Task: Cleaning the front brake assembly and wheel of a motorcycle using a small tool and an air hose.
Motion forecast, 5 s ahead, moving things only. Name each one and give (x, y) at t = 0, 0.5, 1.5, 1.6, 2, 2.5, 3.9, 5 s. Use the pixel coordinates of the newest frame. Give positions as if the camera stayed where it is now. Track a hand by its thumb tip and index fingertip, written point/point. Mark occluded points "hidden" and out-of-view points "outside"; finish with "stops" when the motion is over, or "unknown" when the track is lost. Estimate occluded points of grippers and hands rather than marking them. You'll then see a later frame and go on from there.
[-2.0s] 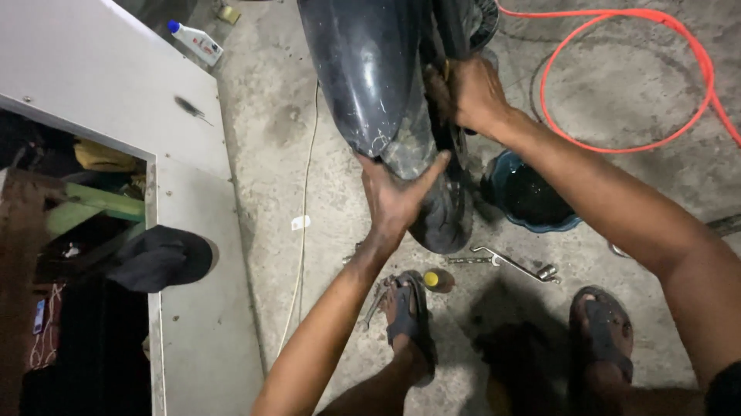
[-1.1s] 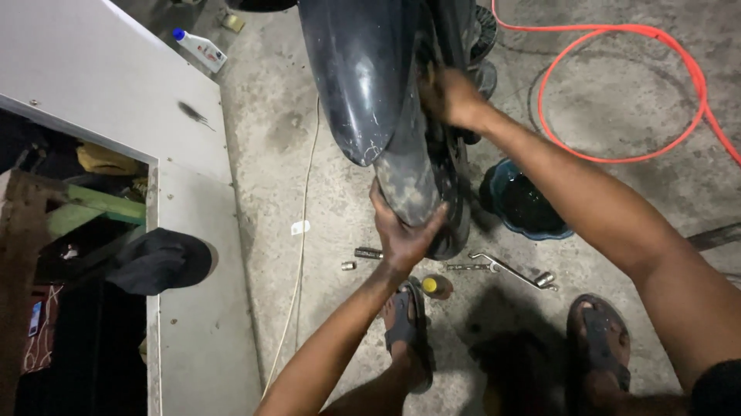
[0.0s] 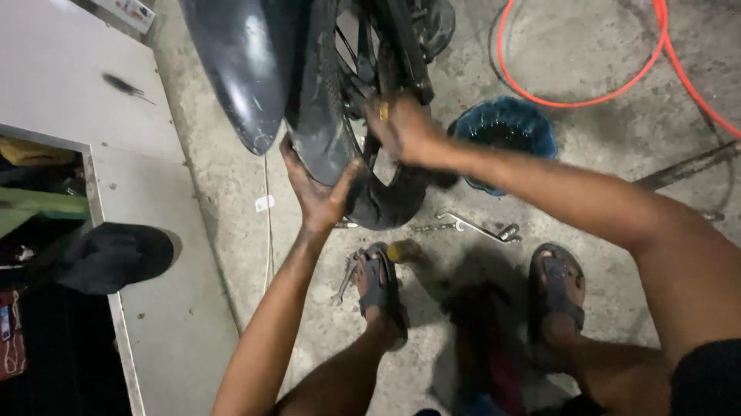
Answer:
yellow-handled brush: (380, 112) (403, 112) (389, 101) (383, 107) (383, 108) (386, 7) (395, 41) (391, 67)
motorcycle front wheel: (357, 127) (355, 119) (360, 123) (359, 120) (356, 124) (344, 142) (369, 131) (372, 131)
left hand: (364, 162)/(302, 127) (366, 162)/(304, 126) (370, 166)/(306, 131) (370, 165)/(306, 129) (368, 165)/(304, 129) (360, 169)/(302, 138) (397, 143)/(311, 113) (416, 215)/(356, 177)
right hand: (370, 115)/(380, 132) (379, 119)/(385, 123) (373, 100)/(373, 85) (369, 107)/(369, 79) (368, 108)/(371, 102) (365, 38)/(386, 37) (385, 77)/(394, 63) (388, 88)/(401, 91)

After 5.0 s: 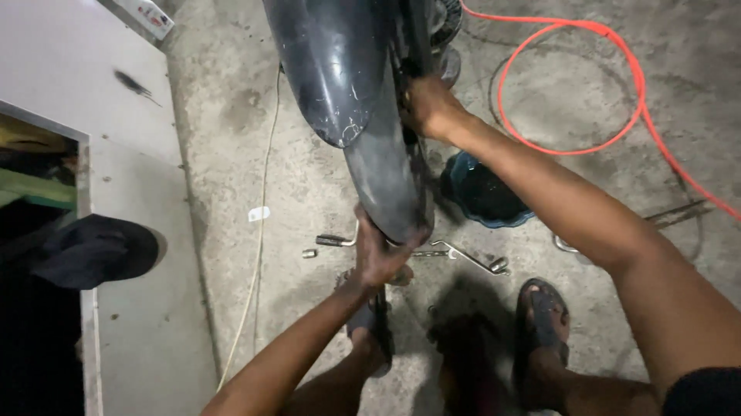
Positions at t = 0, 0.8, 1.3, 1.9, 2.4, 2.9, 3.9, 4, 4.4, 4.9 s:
yellow-handled brush: (408, 97) (407, 103) (417, 58) (407, 91) (411, 94) (431, 70) (456, 117) (457, 131) (446, 134) (440, 102)
motorcycle front wheel: (389, 150) (389, 152) (399, 147) (394, 149) (384, 146) (404, 149) (381, 140) stops
left hand: (424, 233)/(367, 192) (418, 257)/(377, 202) (429, 206)/(371, 166) (424, 167)/(356, 124) (385, 251)/(360, 211) (418, 181)/(379, 145) (388, 162)/(324, 134) stops
right hand: (402, 116)/(414, 120) (405, 113)/(409, 123) (406, 83)/(412, 86) (389, 108)/(398, 100) (408, 123)/(426, 122) (395, 96)/(402, 99) (435, 107)/(437, 115) (436, 126)/(441, 131) (428, 129)/(432, 132) (422, 110)/(437, 117)

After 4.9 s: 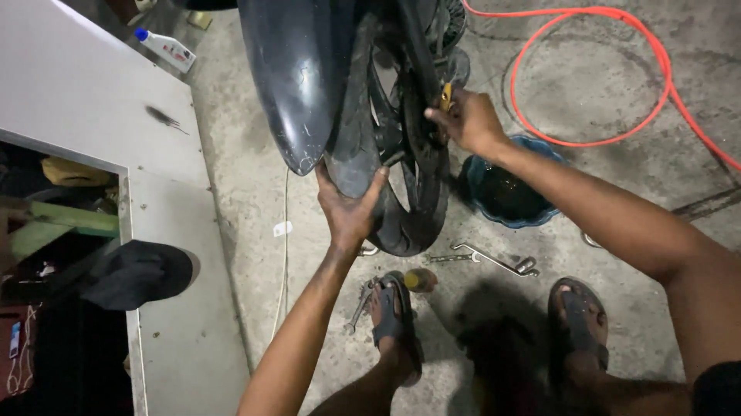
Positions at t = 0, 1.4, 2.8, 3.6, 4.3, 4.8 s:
yellow-handled brush: (446, 99) (451, 114) (465, 127) (453, 130) (455, 128) (473, 97)
motorcycle front wheel: (388, 146) (383, 146) (406, 144) stops
left hand: (390, 167)/(331, 146) (398, 152)/(362, 143) (380, 150)/(345, 140) (422, 171)/(356, 156) (391, 178)/(358, 162) (393, 191)/(349, 165)
right hand: (428, 109)/(444, 114) (442, 93)/(438, 115) (452, 132)/(449, 135) (440, 123)/(433, 126) (440, 113)/(433, 123) (440, 89)/(437, 108)

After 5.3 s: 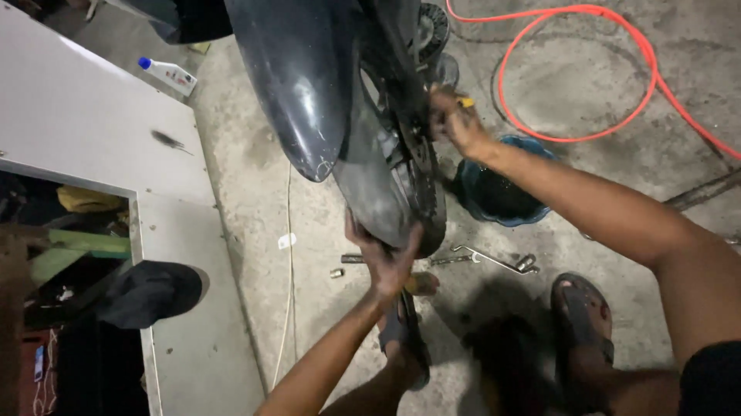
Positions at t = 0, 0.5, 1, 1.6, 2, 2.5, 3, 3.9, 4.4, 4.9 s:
yellow-handled brush: (459, 104) (439, 133) (444, 136) (452, 111) (453, 111) (425, 120) (452, 83) (434, 81) (424, 125) (429, 122)
motorcycle front wheel: (388, 156) (391, 161) (388, 159) (385, 164) (387, 161) (367, 183) (382, 190) (399, 178) (389, 187) (401, 184)
left hand: (418, 226)/(348, 208) (408, 200)/(350, 179) (396, 195)/(335, 170) (387, 214)/(340, 189) (419, 241)/(372, 210) (390, 191)/(332, 170) (388, 184)/(323, 157) (417, 219)/(359, 199) (418, 236)/(336, 207) (407, 201)/(339, 188)
right hand: (438, 96)/(433, 124) (421, 112)/(416, 116) (426, 120)/(427, 141) (426, 92)/(432, 126) (426, 103)/(428, 126) (402, 107)/(409, 124) (440, 86)/(434, 85) (416, 89)/(425, 98) (404, 106)/(418, 106) (417, 119)/(429, 126)

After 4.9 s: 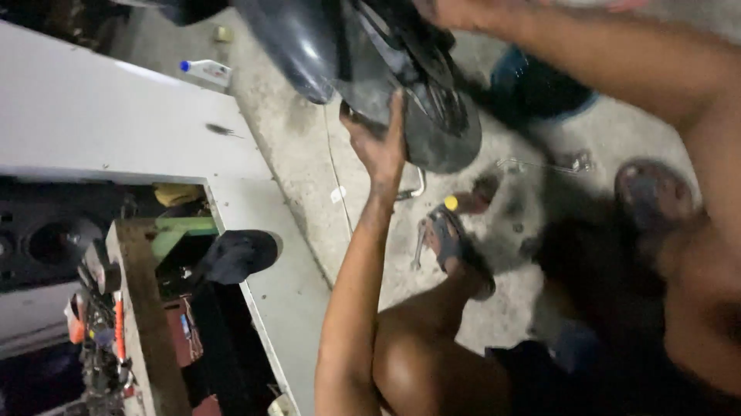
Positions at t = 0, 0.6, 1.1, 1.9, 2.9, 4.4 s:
yellow-handled brush: (436, 23) (441, 18) outside outside outside (438, 14)
motorcycle front wheel: (403, 81) (377, 110) (371, 106) (371, 103) (404, 82) (397, 79)
left hand: (408, 93)/(348, 99) (392, 99)/(344, 99) (359, 122)/(366, 106) (394, 117)/(357, 116) (430, 169)/(406, 158) (446, 174)/(390, 156)
right hand: (430, 29)/(445, 34) (429, 27)/(431, 29) outside/(414, 5) outside/(412, 5) (418, 7)/(438, 26) (416, 12)/(419, 13)

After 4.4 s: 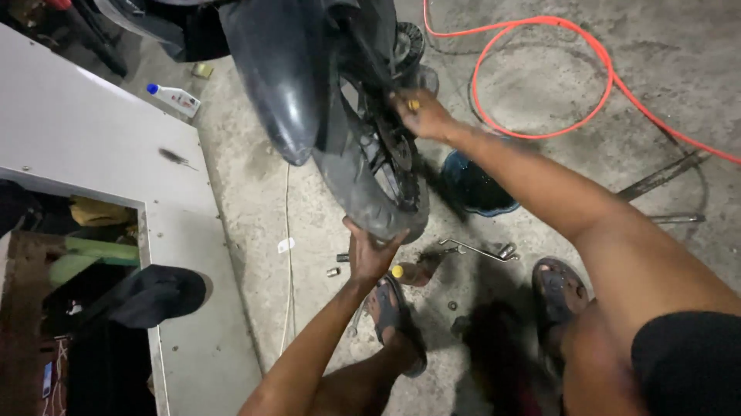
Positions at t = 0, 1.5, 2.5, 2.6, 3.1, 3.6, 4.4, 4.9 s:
yellow-handled brush: (409, 104) (396, 121) (420, 89) (417, 108) (413, 97) (430, 85) (430, 82) (414, 86)
motorcycle front wheel: (370, 150) (350, 174) (344, 172) (343, 170) (352, 169) (357, 172) (362, 157) (363, 162)
left hand: (407, 238)/(357, 216) (362, 191)/(318, 183) (371, 185)/(321, 174) (376, 197)/(324, 184) (371, 166)/(315, 161) (374, 170)/(327, 163) (393, 204)/(345, 195) (379, 185)/(345, 182)
right hand: (390, 99)/(393, 100) (375, 114)/(391, 124) (396, 87)/(401, 106) (399, 109)/(408, 132) (399, 94)/(397, 97) (406, 90)/(410, 101) (401, 75)/(422, 99) (392, 87)/(394, 88)

